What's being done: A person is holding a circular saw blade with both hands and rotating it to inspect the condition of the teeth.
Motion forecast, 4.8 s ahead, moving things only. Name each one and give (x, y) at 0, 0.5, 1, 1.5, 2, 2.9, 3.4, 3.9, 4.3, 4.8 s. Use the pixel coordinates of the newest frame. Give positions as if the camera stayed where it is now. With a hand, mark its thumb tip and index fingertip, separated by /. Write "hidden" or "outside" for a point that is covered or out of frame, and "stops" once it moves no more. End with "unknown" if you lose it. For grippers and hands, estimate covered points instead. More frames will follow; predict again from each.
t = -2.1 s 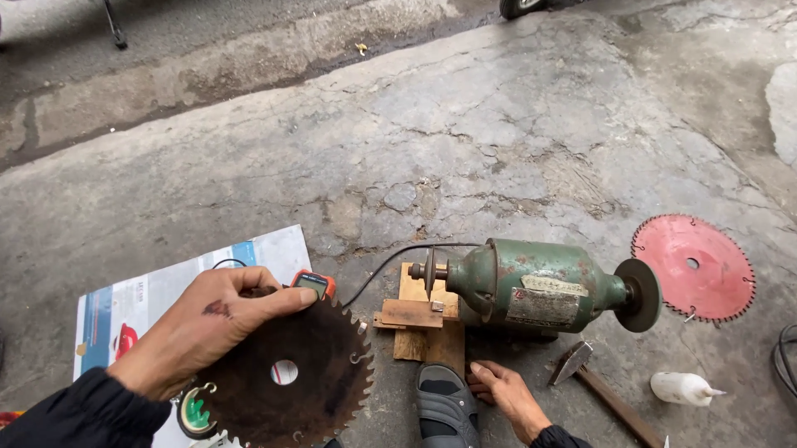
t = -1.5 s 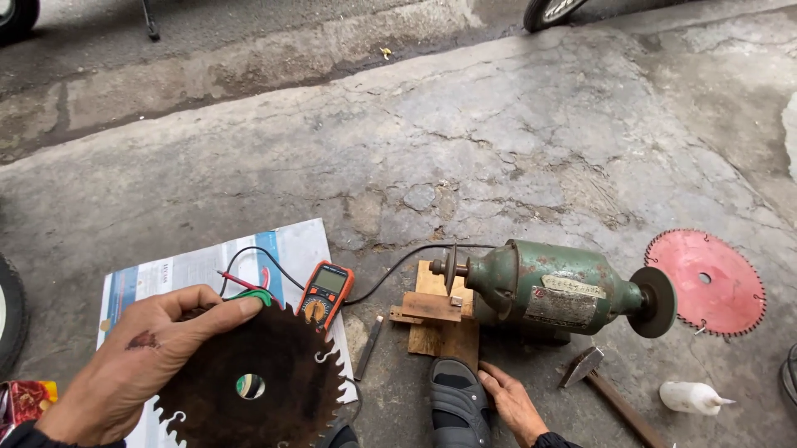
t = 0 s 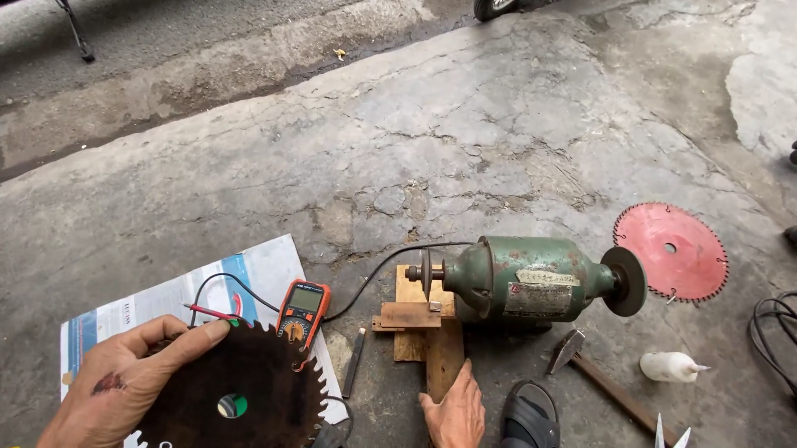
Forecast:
dark rusty circular saw blade: (233, 404) (239, 402) (235, 406) (233, 407) (233, 409) (234, 412) (241, 401) outside (286, 350) (402, 384)
left hand: (224, 324)/(200, 361) (231, 322)/(208, 357) (224, 326)/(200, 356) (222, 326)/(196, 357) (223, 328)/(200, 361) (227, 327)/(207, 362) (237, 308)/(199, 350) (199, 343)/(156, 385) (309, 269)/(276, 293) (406, 330)/(385, 348)
right hand: (418, 394)/(471, 362) (421, 393)/(472, 370) (423, 390)/(475, 370) (424, 390)/(475, 371) (424, 392)/(476, 373) (424, 393)/(477, 372) (641, 384)/(663, 326) outside (571, 329)/(548, 307) (446, 352)/(431, 354)

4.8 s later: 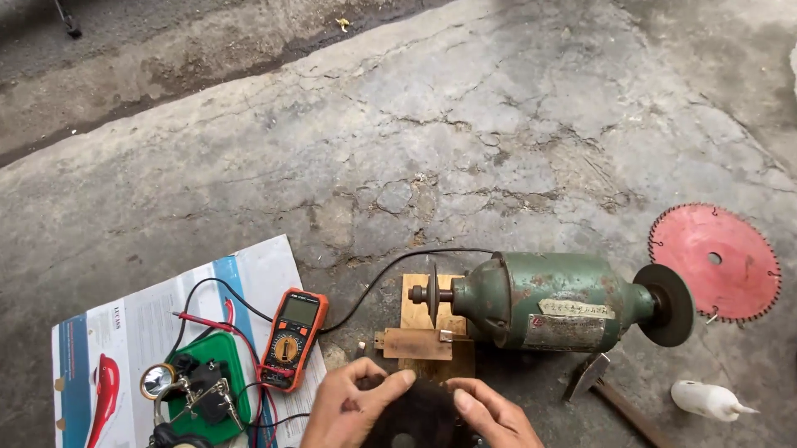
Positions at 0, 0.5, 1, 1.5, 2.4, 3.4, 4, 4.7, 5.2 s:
dark rusty circular saw blade: (406, 433) (432, 443) outside outside outside (462, 411) (413, 426) (436, 402) (438, 408)
left hand: (411, 373)/(387, 394) (437, 368)/(405, 391) (437, 386)/(402, 410) (431, 388)/(400, 412) (432, 377)/(402, 400) (487, 320)/(439, 343) (425, 356)/(394, 374) (441, 372)/(411, 378) (443, 372)/(411, 378)
right hand: (457, 392)/(440, 389) (457, 385)/(455, 393) (455, 400)/(452, 411) (451, 401)/(448, 410) (452, 399)/(450, 399) (513, 343)/(511, 329) (447, 380)/(436, 376) (462, 387)/(454, 373) (468, 388)/(456, 385)

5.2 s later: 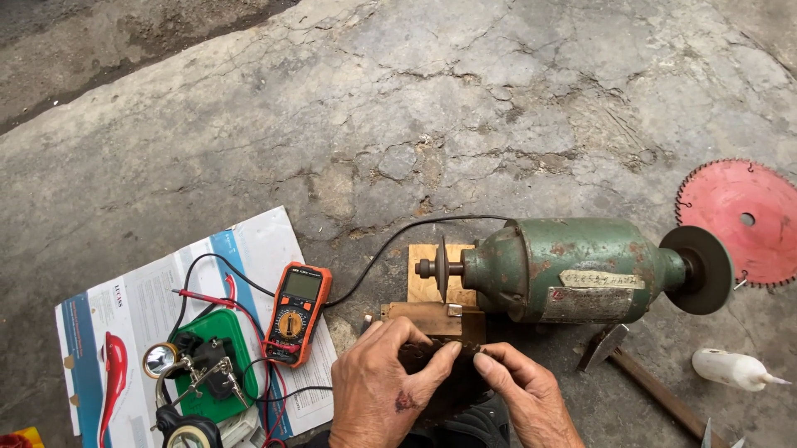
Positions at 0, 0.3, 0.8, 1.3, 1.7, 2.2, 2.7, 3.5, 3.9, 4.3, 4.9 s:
dark rusty circular saw blade: (448, 383) (451, 384) (446, 384) (433, 392) (432, 380) (432, 376) (430, 386) (417, 410) (250, 392) outside (231, 431)
wooden plank jig: (446, 330) (446, 330) (446, 330) (446, 330) (446, 330) (446, 330) (446, 330) (446, 330) (454, 348) (452, 342) (450, 339)
left hand: (453, 348)/(420, 354) (456, 345)/(424, 350) (452, 345)/(423, 349) (416, 330)/(404, 324) (403, 337)/(399, 340) (404, 330)/(394, 340) (401, 333)/(391, 350) (422, 350)/(417, 354) (189, 350)/(188, 351) (156, 417)/(156, 420) (154, 394)/(163, 391)
right hand: (480, 361)/(467, 358) (480, 355)/(467, 369) (476, 356)/(464, 369) (475, 352)/(469, 358) (472, 341)/(465, 351) (472, 337)/(463, 347) (470, 349)/(462, 356) (466, 363)/(458, 363) (472, 350)/(491, 361) (469, 357)/(490, 347) (470, 359)/(491, 345)

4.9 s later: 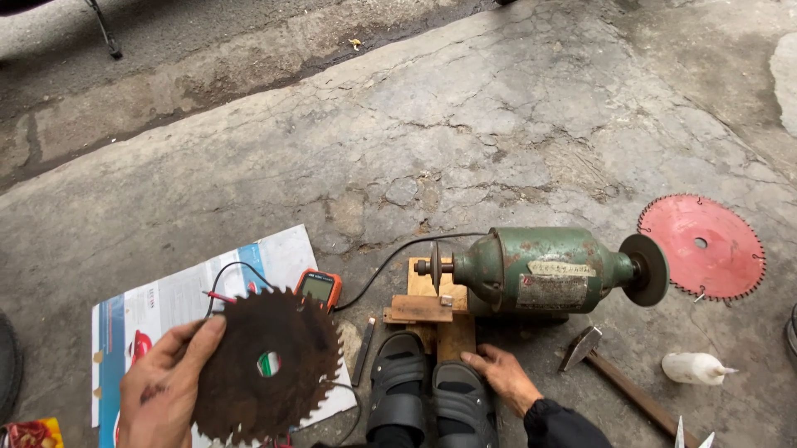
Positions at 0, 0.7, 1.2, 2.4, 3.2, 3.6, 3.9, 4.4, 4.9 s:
dark rusty circular saw blade: (268, 363) (258, 387) (273, 377) (296, 367) (291, 374) (293, 374) (297, 370) (323, 366) (425, 352)
left hand: (219, 322)/(220, 328) (199, 338)/(204, 335) (228, 328)/(228, 332) (255, 320)/(250, 323) (249, 329)/(245, 332) (251, 328)/(252, 332) (258, 322)/(267, 319) (293, 312)/(301, 311) (414, 321)/(419, 326)
right hand: (462, 352)/(482, 348) (492, 347)/(487, 345) (462, 375)/(461, 375) (463, 378)/(464, 371) (470, 380)/(478, 368) (473, 380)/(480, 367) (540, 376)/(553, 357) (515, 377)/(528, 355) (473, 336)/(453, 348)

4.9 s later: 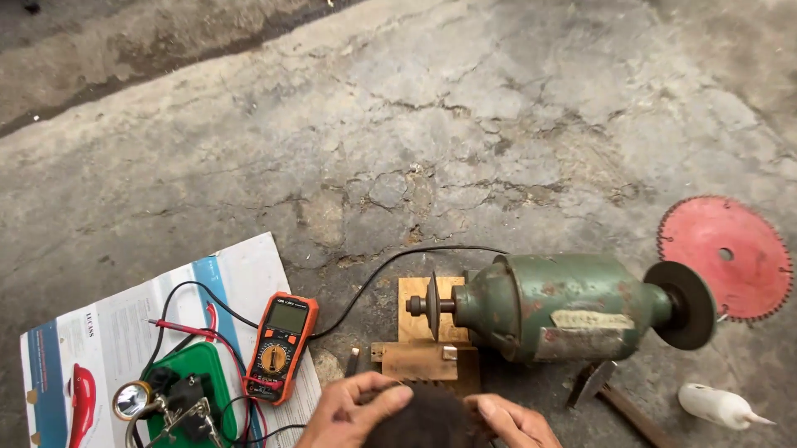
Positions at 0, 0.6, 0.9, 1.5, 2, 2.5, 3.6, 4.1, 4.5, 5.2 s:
dark rusty circular saw blade: (421, 426) (440, 438) (437, 434) outside outside outside outside outside outside outside
left hand: (407, 392)/(413, 392) (406, 379)/(391, 382) (407, 376)/(393, 387) (434, 410)/(409, 418) (431, 417)/(409, 422) (441, 425)/(417, 423) (442, 435)/(443, 379) (438, 440)/(449, 391) (440, 447)/(450, 394) (410, 396)/(430, 378)
right hand: (478, 400)/(453, 410) (471, 389)/(471, 401) (470, 388)/(468, 394) (466, 399)/(448, 383) (464, 403)/(444, 388) (463, 403)/(445, 394) (465, 413)/(451, 409) (465, 414)/(456, 404) (466, 415)/(461, 406) (468, 400)/(487, 419)

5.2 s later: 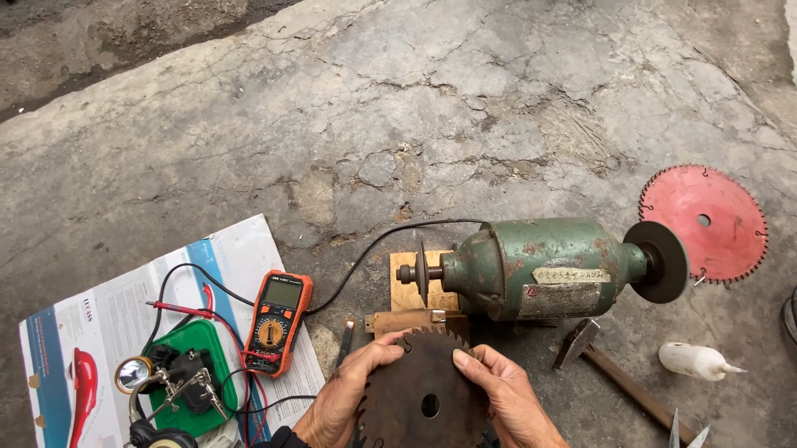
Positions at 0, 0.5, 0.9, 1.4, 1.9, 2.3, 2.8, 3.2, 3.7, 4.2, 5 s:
dark rusty circular saw blade: (430, 404) (418, 390) (419, 384) (418, 380) (419, 377) (418, 376) (418, 376) (415, 376) stops
left hand: (399, 346)/(419, 333) (394, 345)/(389, 346) (396, 343)/(380, 356) (392, 339)/(374, 357) (393, 336)/(385, 341) (392, 335)/(374, 338) (392, 335)/(381, 338) (392, 332)/(388, 344) (390, 330)/(386, 346) (390, 330)/(385, 348) (387, 332)/(363, 334)
right hand: (455, 355)/(474, 370) (452, 345)/(463, 361) (455, 345)/(463, 361) (454, 343)/(461, 358) (452, 338)/(448, 347) (452, 338)/(442, 337) stops

